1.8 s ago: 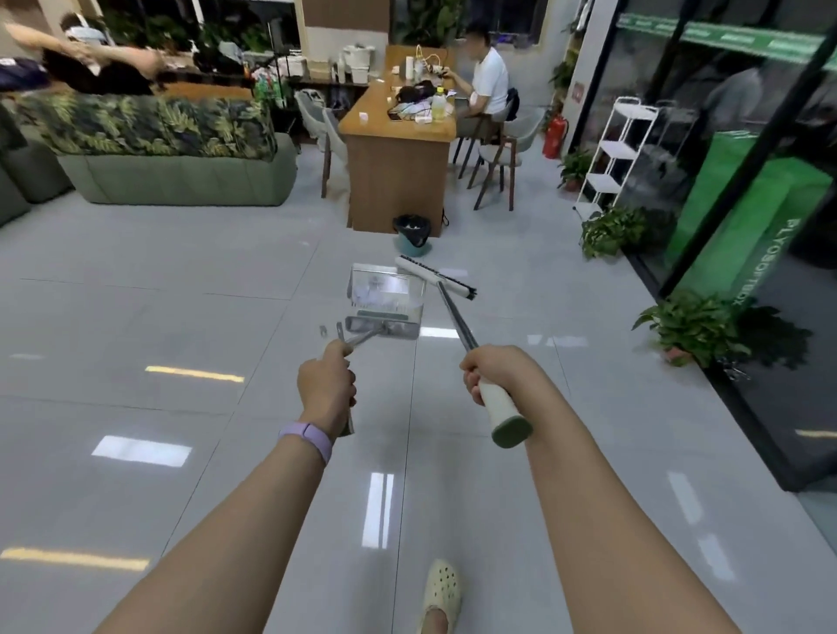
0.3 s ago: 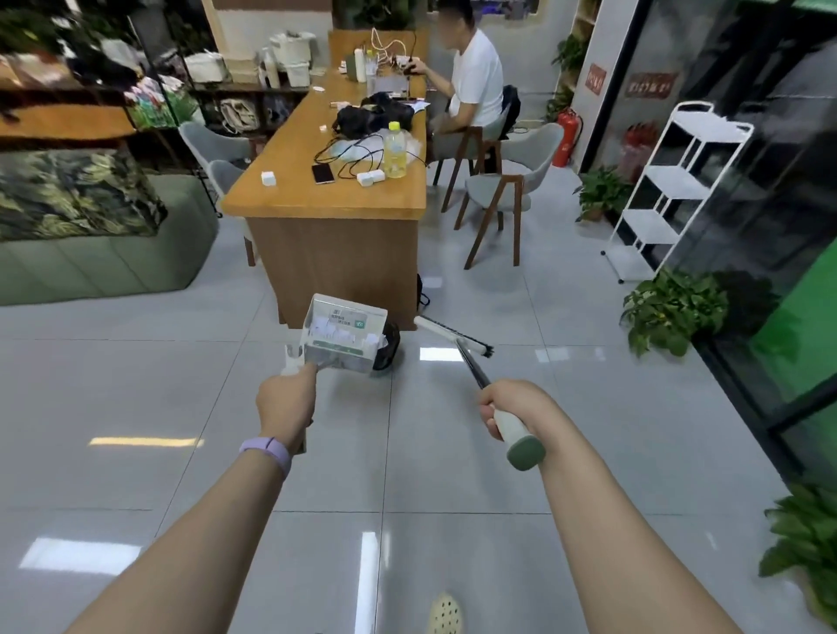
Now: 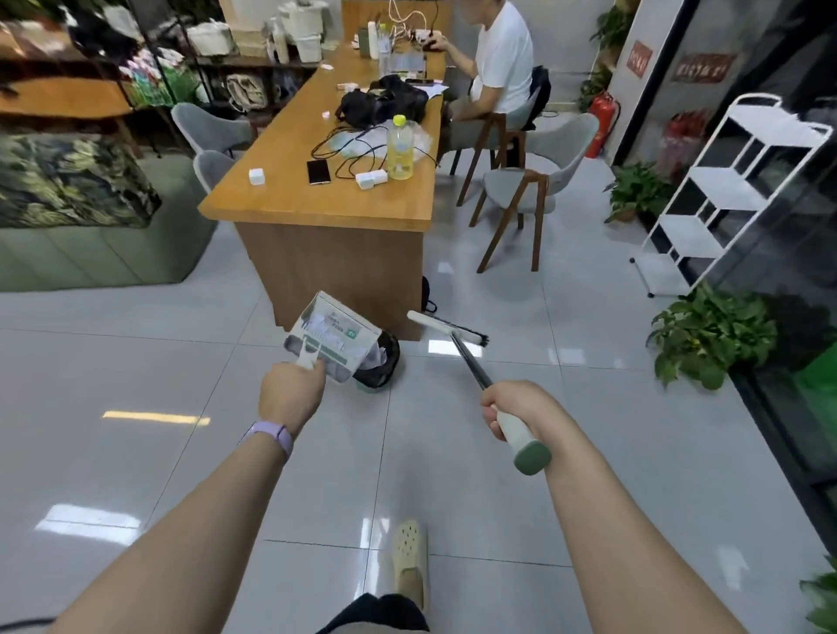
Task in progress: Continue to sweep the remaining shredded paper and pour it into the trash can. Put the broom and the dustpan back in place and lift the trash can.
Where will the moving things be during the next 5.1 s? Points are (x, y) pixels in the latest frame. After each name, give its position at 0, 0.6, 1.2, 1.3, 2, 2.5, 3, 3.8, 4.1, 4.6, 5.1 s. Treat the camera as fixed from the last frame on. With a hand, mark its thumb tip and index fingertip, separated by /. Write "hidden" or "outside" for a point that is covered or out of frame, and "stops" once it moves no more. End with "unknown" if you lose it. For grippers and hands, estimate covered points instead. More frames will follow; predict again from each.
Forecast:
long-handled broom with white and green grip: (472, 365) (496, 255) (536, 239) (539, 237) (542, 231) (557, 226) (541, 250) (439, 278) (411, 271) (347, 268) (369, 253)
long-handled white dustpan: (333, 337) (385, 255) (455, 240) (457, 237) (459, 236) (453, 229) (435, 249) (378, 326) (346, 311) (301, 314) (360, 306)
teal trash can with black liner: (379, 362) (379, 362) (379, 362) (379, 362) (379, 362) (379, 362) (379, 362) (379, 362) (360, 333) (286, 359) (280, 367)
pile of shredded white paper: (337, 332) (392, 256) (471, 249) (478, 252) (369, 356) (369, 356) (369, 356) (369, 356) (362, 337) (289, 360) (282, 366)
left hand: (315, 355)/(309, 386) (386, 263)/(379, 267) (469, 268)/(464, 279) (471, 267)/(466, 277) (478, 267)/(474, 275) (475, 267)/(478, 271) (437, 270)/(436, 295) (359, 341)/(372, 362) (343, 327)/(352, 350) (300, 330)/(313, 350) (331, 326)/(341, 341)
right hand: (489, 408)/(489, 405) (508, 276)/(509, 274) (542, 259)/(548, 253) (547, 261)/(559, 254) (565, 250)/(561, 252) (571, 251)/(574, 249) (551, 270)/(552, 265) (455, 292)/(458, 281) (430, 296)/(431, 284) (363, 281)/(361, 277) (386, 273)/(383, 266)

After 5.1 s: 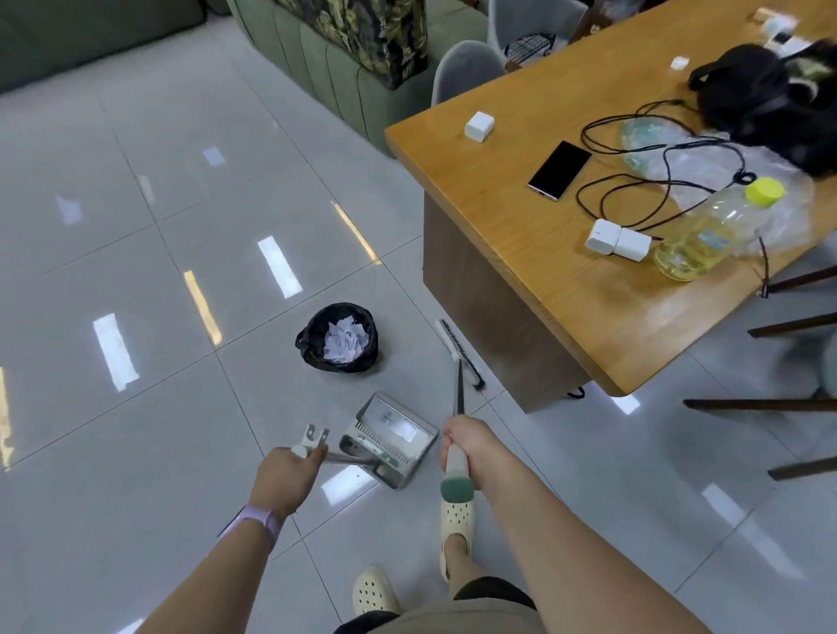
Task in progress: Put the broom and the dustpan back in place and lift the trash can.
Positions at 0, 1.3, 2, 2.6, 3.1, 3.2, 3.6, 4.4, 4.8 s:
long-handled broom with white and green grip: (459, 392) (506, 411) (428, 428) (397, 409) (411, 406) (408, 407) (422, 403) (455, 406) (453, 439)
long-handled white dustpan: (388, 439) (434, 427) (313, 448) (226, 399) (281, 399) (293, 404) (310, 373) (242, 510) (349, 559)
left hand: (326, 443)/(312, 477) (404, 413)/(394, 439) (240, 475)/(203, 516) (141, 462)/(111, 519) (246, 497)/(217, 508) (251, 507)/(227, 512) (261, 516)/(250, 526) (124, 521)/(109, 579) (286, 522)/(264, 559)
right hand: (452, 440)/(450, 436) (531, 441)/(543, 451) (451, 444)/(460, 450) (418, 426)/(421, 430) (431, 426)/(430, 425) (430, 424)/(428, 424) (442, 429)/(446, 428) (469, 424)/(471, 422) (475, 453)/(465, 456)

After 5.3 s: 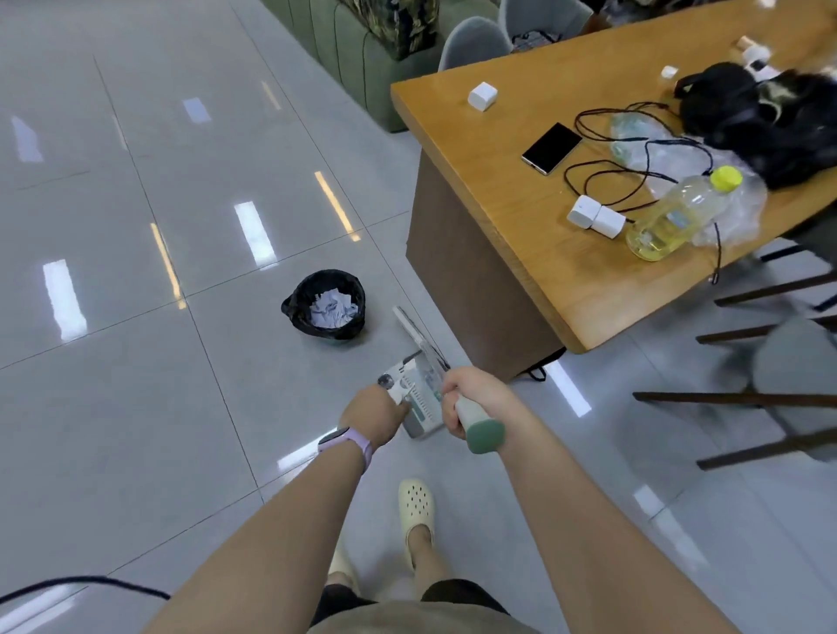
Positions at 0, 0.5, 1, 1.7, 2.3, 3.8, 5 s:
long-handled broom with white and green grip: (441, 365) (439, 373) (438, 382) (414, 403) (392, 421) (403, 418) (433, 466)
long-handled white dustpan: (416, 392) (416, 363) (406, 356) (380, 368) (380, 342) (386, 394) (386, 394)
left hand: (410, 399)/(387, 416) (423, 393)/(412, 399) (408, 390)/(404, 394) (422, 429)/(412, 445) (412, 372)/(390, 381) (339, 323)/(333, 338) (186, 211)/(200, 192)
right hand: (443, 395)/(446, 391) (439, 388)/(436, 382) (420, 384)/(417, 383) unknown

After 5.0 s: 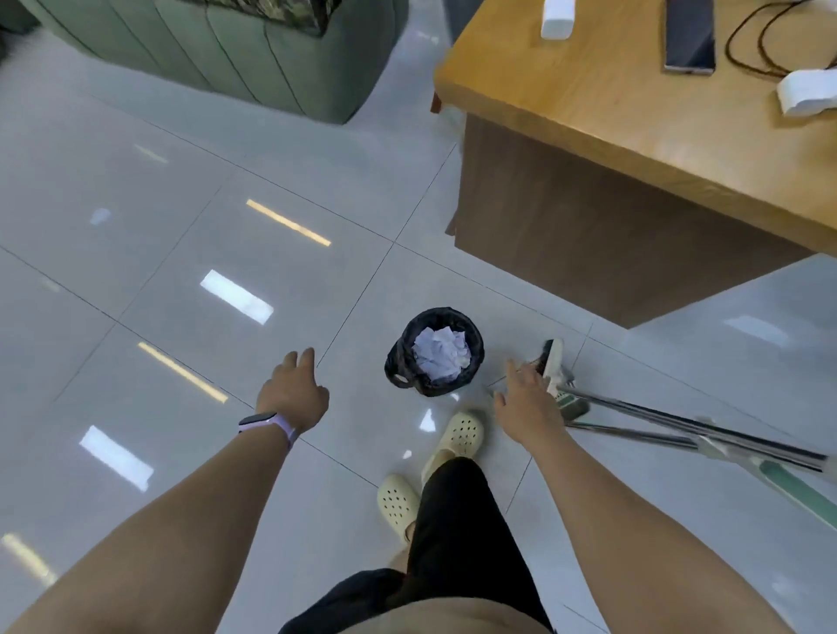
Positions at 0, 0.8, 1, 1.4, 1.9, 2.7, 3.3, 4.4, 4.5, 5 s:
teal trash can with black liner: (438, 352) (439, 345) (442, 344) (453, 321) (515, 256) hidden hidden outside outside outside
pile of shredded white paper: (442, 353) (443, 347) (444, 346) (457, 327) (537, 247) hidden hidden outside outside outside
left hand: (318, 385)/(307, 349) (402, 334)/(398, 331) (402, 333)/(400, 339) (412, 294)/(403, 298) (472, 145)/(458, 154) unknown
right hand: (498, 389)/(512, 357) (479, 365)/(480, 366) (477, 363)/(480, 367) (498, 351)/(500, 359) (644, 301)/(661, 321) unknown

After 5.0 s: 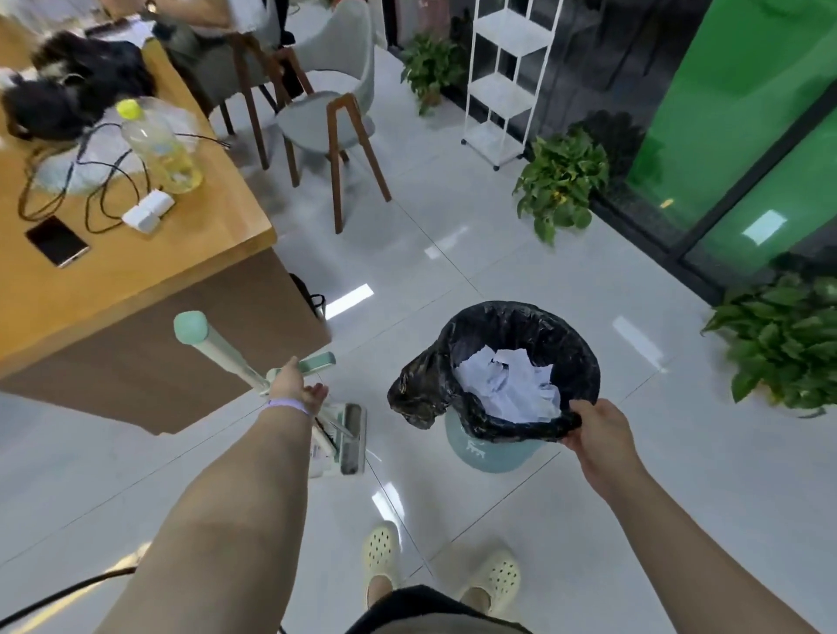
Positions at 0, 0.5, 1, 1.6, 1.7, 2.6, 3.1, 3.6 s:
long-handled broom with white and green grip: (265, 388) (289, 376) (547, 315) outside outside outside outside outside
long-handled white dustpan: (337, 439) (344, 429) (493, 438) outside outside outside outside outside
teal trash can with black liner: (510, 384) (517, 398) (708, 438) outside outside outside outside outside
pile of shredded white paper: (510, 384) (516, 402) (703, 439) outside outside outside outside outside
left hand: (305, 361)/(307, 371) (334, 353)/(337, 354) (536, 364)/(535, 367) outside outside outside outside outside
right hand: (571, 408)/(574, 412) (573, 428)/(579, 430) (769, 504)/(782, 510) outside outside outside outside outside

